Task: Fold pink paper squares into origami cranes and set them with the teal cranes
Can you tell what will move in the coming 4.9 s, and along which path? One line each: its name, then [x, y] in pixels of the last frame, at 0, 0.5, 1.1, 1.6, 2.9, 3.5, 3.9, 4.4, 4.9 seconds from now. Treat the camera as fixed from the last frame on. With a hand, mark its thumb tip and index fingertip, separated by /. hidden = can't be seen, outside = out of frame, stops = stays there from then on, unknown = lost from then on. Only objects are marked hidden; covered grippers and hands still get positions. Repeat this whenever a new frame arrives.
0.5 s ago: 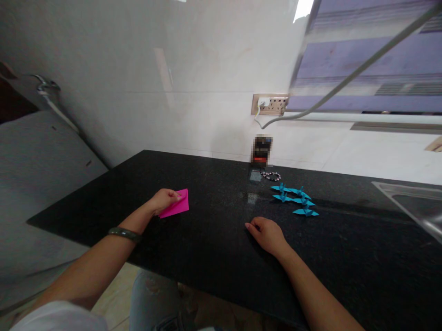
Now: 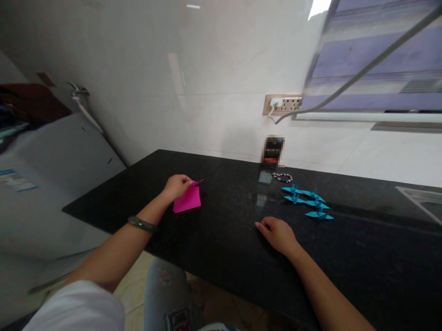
pink paper square: [193, 184] [243, 208] [268, 215] [261, 207] [265, 208] [264, 211] [264, 213] [263, 218] [263, 218]
left hand: [194, 182]/[192, 184] [240, 210]/[244, 212] [265, 209]/[266, 210] [251, 198]/[258, 196] [261, 210]/[259, 198] [260, 211]/[261, 201] [260, 210]/[260, 204] [261, 212]/[262, 209] [261, 212]/[262, 211]
right hand: [258, 223]/[264, 233] [268, 204]/[251, 214] [273, 209]/[269, 207] [284, 207]/[285, 190] [276, 207]/[279, 205] [276, 207]/[272, 209] [275, 207]/[271, 209] [270, 211]/[268, 213] [271, 210]/[268, 213]

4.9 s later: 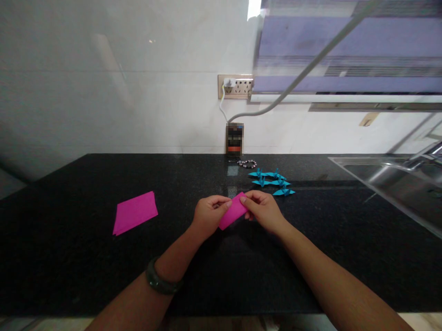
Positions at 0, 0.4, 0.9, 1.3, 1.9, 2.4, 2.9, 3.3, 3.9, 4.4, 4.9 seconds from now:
pink paper square: [233, 210] [234, 211] [232, 213] [233, 213] [234, 209] [233, 204] [236, 201] [232, 206] [234, 206] [231, 208] [232, 214]
left hand: [231, 203]/[233, 203] [232, 203]/[232, 206] [231, 201]/[235, 208] [233, 205]/[233, 205] [232, 204]/[233, 205] [228, 199]/[228, 200] [230, 200]/[230, 202] [236, 209]/[231, 190] [219, 196]/[222, 194] [225, 199]/[226, 200] [228, 200]/[226, 202]

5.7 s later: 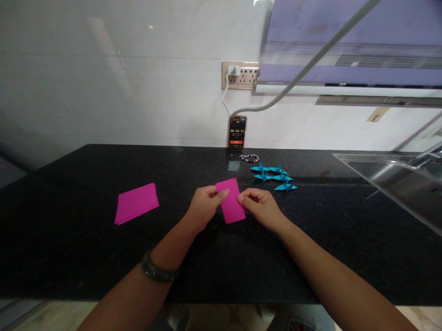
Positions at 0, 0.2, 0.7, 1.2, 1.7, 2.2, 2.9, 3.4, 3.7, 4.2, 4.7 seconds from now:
left hand: [231, 192]/[233, 191] [230, 190]/[235, 192] [229, 191]/[232, 193] [228, 187]/[235, 187] [235, 194]/[237, 194] [236, 196]/[237, 196] [237, 196]/[238, 197] [236, 198]/[236, 197] [234, 200]/[235, 203] [230, 196]/[231, 199] [233, 197]/[233, 197]
right hand: [239, 198]/[240, 204] [239, 199]/[240, 207] [239, 207]/[233, 205] [240, 197]/[242, 207] [241, 196]/[242, 199] [242, 194]/[241, 196] [243, 193]/[243, 199] [243, 196]/[244, 202] [242, 199]/[242, 204] [240, 201]/[239, 207] [240, 204]/[239, 209]

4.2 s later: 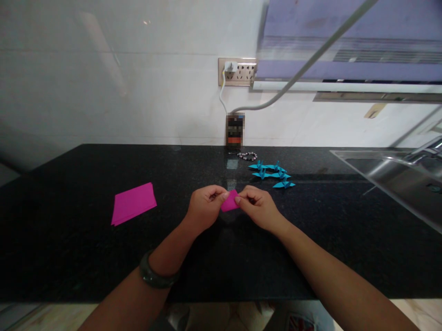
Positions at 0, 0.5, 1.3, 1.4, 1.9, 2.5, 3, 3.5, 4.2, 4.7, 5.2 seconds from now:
right hand: [238, 199]/[238, 206] [239, 203]/[237, 208] [239, 201]/[236, 206] [240, 200]/[237, 205] [239, 201]/[236, 205] [234, 204]/[237, 204] [235, 202]/[238, 204] [235, 204]/[237, 205] [235, 202]/[235, 196] [239, 198]/[238, 205] [245, 191]/[243, 197]

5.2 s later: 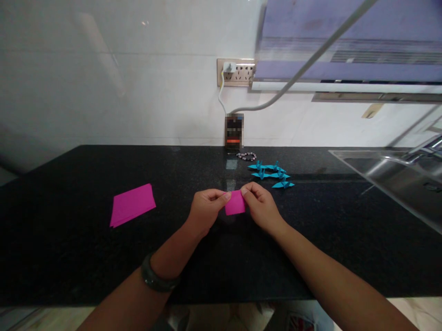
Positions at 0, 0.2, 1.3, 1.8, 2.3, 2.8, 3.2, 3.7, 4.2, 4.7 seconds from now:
pink paper square: [235, 202] [240, 203] [236, 208] [226, 197] [235, 196] [237, 196] [238, 196] [240, 198] [243, 200] [244, 203]
left hand: [231, 195]/[232, 198] [235, 199]/[235, 203] [234, 200]/[237, 204] [224, 191]/[226, 192] [223, 186]/[232, 195] [229, 192]/[232, 201] [232, 196]/[233, 200] [234, 201]/[236, 201] [235, 204]/[237, 206] [237, 206]/[238, 209]
right hand: [244, 191]/[242, 197] [246, 190]/[244, 195] [239, 194]/[240, 202] [239, 195]/[238, 199] [242, 188]/[241, 197] [244, 188]/[244, 195] [244, 187]/[242, 195] [242, 191]/[241, 194] [236, 200]/[239, 200] [247, 186]/[246, 201]

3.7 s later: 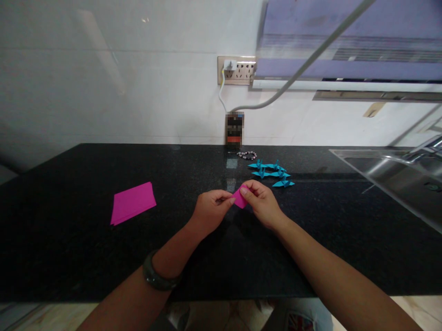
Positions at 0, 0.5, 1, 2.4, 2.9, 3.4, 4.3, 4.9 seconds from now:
pink paper square: [240, 197] [243, 199] [244, 202] [232, 195] [237, 194] [239, 195] [230, 198] [228, 199]
left hand: [234, 200]/[236, 200] [235, 203]/[237, 205] [238, 204]/[238, 208] [226, 191]/[227, 193] [224, 186]/[229, 185] [228, 192]/[231, 185] [232, 197]/[232, 193] [227, 191]/[229, 192]
right hand: [242, 189]/[241, 193] [236, 198]/[240, 199] [247, 184]/[246, 200] [234, 196]/[235, 204] [242, 187]/[239, 195] [243, 188]/[240, 196] [240, 191]/[240, 190] [238, 197]/[234, 188]

